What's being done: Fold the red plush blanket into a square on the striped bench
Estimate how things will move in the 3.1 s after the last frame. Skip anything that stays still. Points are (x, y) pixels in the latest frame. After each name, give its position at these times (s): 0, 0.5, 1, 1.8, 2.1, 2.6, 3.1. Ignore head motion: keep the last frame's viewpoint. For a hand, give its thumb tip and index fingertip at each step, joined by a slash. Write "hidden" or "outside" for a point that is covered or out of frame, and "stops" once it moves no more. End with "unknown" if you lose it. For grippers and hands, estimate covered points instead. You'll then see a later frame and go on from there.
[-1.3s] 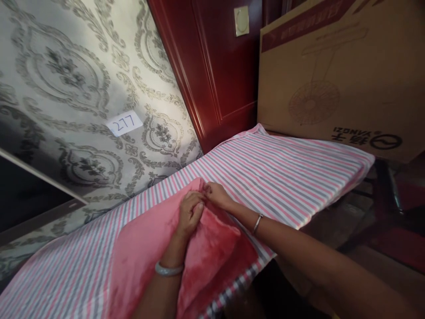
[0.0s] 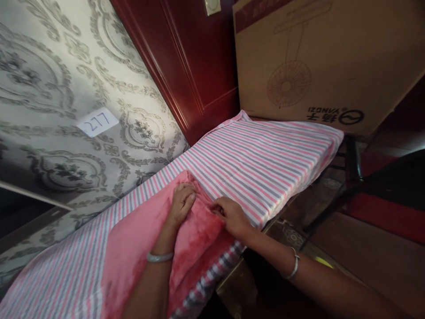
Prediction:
red plush blanket: (166, 237) (165, 236) (166, 237) (166, 242) (169, 247) (167, 251) (169, 242)
left hand: (195, 195)/(197, 197) (192, 195)/(195, 198) (194, 196)/(199, 194) (192, 188)/(190, 178) (198, 190)/(193, 178) (168, 219)/(164, 202) (149, 254)/(142, 237)
right hand: (212, 212)/(210, 211) (210, 210)/(208, 212) (211, 213)/(209, 216) (221, 221)/(218, 223) (231, 219)/(221, 214) (183, 230)/(182, 204) (194, 235)/(194, 209)

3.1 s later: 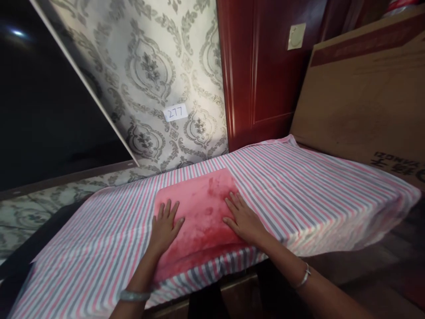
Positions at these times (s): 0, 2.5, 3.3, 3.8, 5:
red plush blanket: (198, 215) (217, 209) (216, 214) (218, 212) (219, 207)
right hand: (221, 218)/(224, 199) (251, 187)/(251, 182) (227, 180)/(226, 172) (228, 178)/(227, 171) (197, 229)/(184, 218)

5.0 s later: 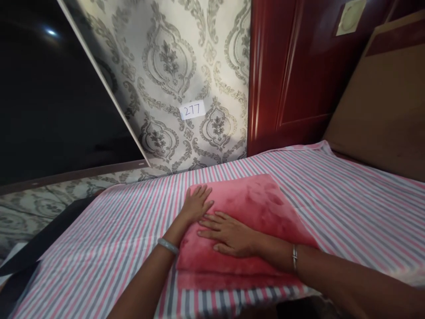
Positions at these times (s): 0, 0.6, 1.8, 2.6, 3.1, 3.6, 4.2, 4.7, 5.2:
left hand: (211, 201)/(212, 191) (207, 193)/(206, 185) (243, 266)/(253, 243) (303, 288)/(308, 252) (312, 297)/(308, 256) (217, 268)/(215, 241) (221, 274)/(215, 249) (222, 275)/(215, 248) (216, 270)/(213, 245)
right hand: (212, 251)/(197, 234) (212, 249)/(198, 232) (221, 195)/(218, 184) (246, 195)/(242, 183) (247, 196)/(243, 184) (223, 207)/(218, 191) (189, 202)/(189, 193) (191, 199)/(191, 190) (207, 207)/(201, 194)

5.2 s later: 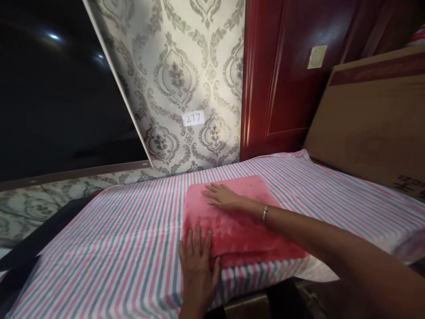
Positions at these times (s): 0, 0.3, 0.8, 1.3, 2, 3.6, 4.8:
red plush blanket: (234, 217) (233, 219) (233, 218) (230, 218) (230, 220) (235, 215) (210, 213)
left hand: (214, 253)/(212, 231) (245, 256)/(247, 231) (249, 257)/(246, 232) (242, 253)/(246, 230) (293, 266)/(290, 232) (191, 218)/(184, 214) (180, 217)/(179, 203)
right hand: (206, 201)/(200, 191) (218, 204)/(211, 193) (216, 192)/(212, 185) (221, 188)/(217, 180) (238, 191)/(233, 183) (279, 210)/(279, 201) (296, 194)/(293, 185)

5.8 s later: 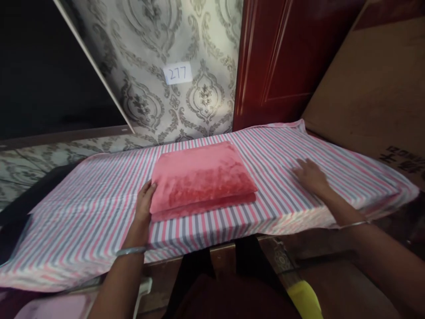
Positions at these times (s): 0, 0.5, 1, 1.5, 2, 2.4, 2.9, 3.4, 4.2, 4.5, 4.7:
red plush blanket: (201, 178) (200, 177) (201, 176) (197, 177) (198, 175) (196, 148) (206, 191) (208, 195) (207, 190) stops
left hand: (159, 183)/(157, 180) (180, 187)/(175, 173) (182, 190)/(177, 176) (171, 214)/(168, 193) (154, 206)/(164, 193) (110, 137)/(120, 124) (164, 149)/(161, 145) (188, 162)/(184, 156) (188, 160)/(183, 155) (193, 178)/(189, 165) (192, 184)/(188, 170)
right hand: (292, 167)/(293, 161) (208, 185)/(207, 168) (209, 187)/(208, 171) (239, 200)/(229, 181) (246, 189)/(231, 175) (264, 116)/(254, 99) (231, 134)/(234, 132) (218, 153)/(220, 149) (220, 151)/(221, 146) (216, 171)/(217, 158) (218, 176)/(219, 162)

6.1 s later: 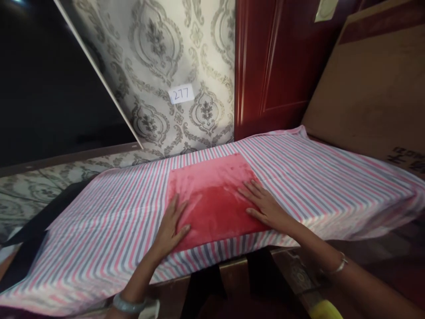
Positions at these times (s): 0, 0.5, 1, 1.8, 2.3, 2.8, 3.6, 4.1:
red plush blanket: (214, 198) (215, 201) (215, 200) (210, 184) (212, 190) (209, 188) (208, 192) (208, 193)
left hand: (187, 221)/(184, 201) (172, 180)/(170, 185) (178, 176)/(176, 179) (169, 203)/(165, 190) (169, 203)/(173, 193) (196, 210)/(192, 193) (171, 197)/(167, 188) (169, 194)/(165, 193)
right hand: (246, 207)/(240, 189) (242, 161)/(240, 163) (234, 164)/(235, 168) (252, 186)/(247, 178) (258, 186)/(248, 177) (229, 203)/(229, 186) (250, 187)/(249, 176) (246, 185)/(248, 176)

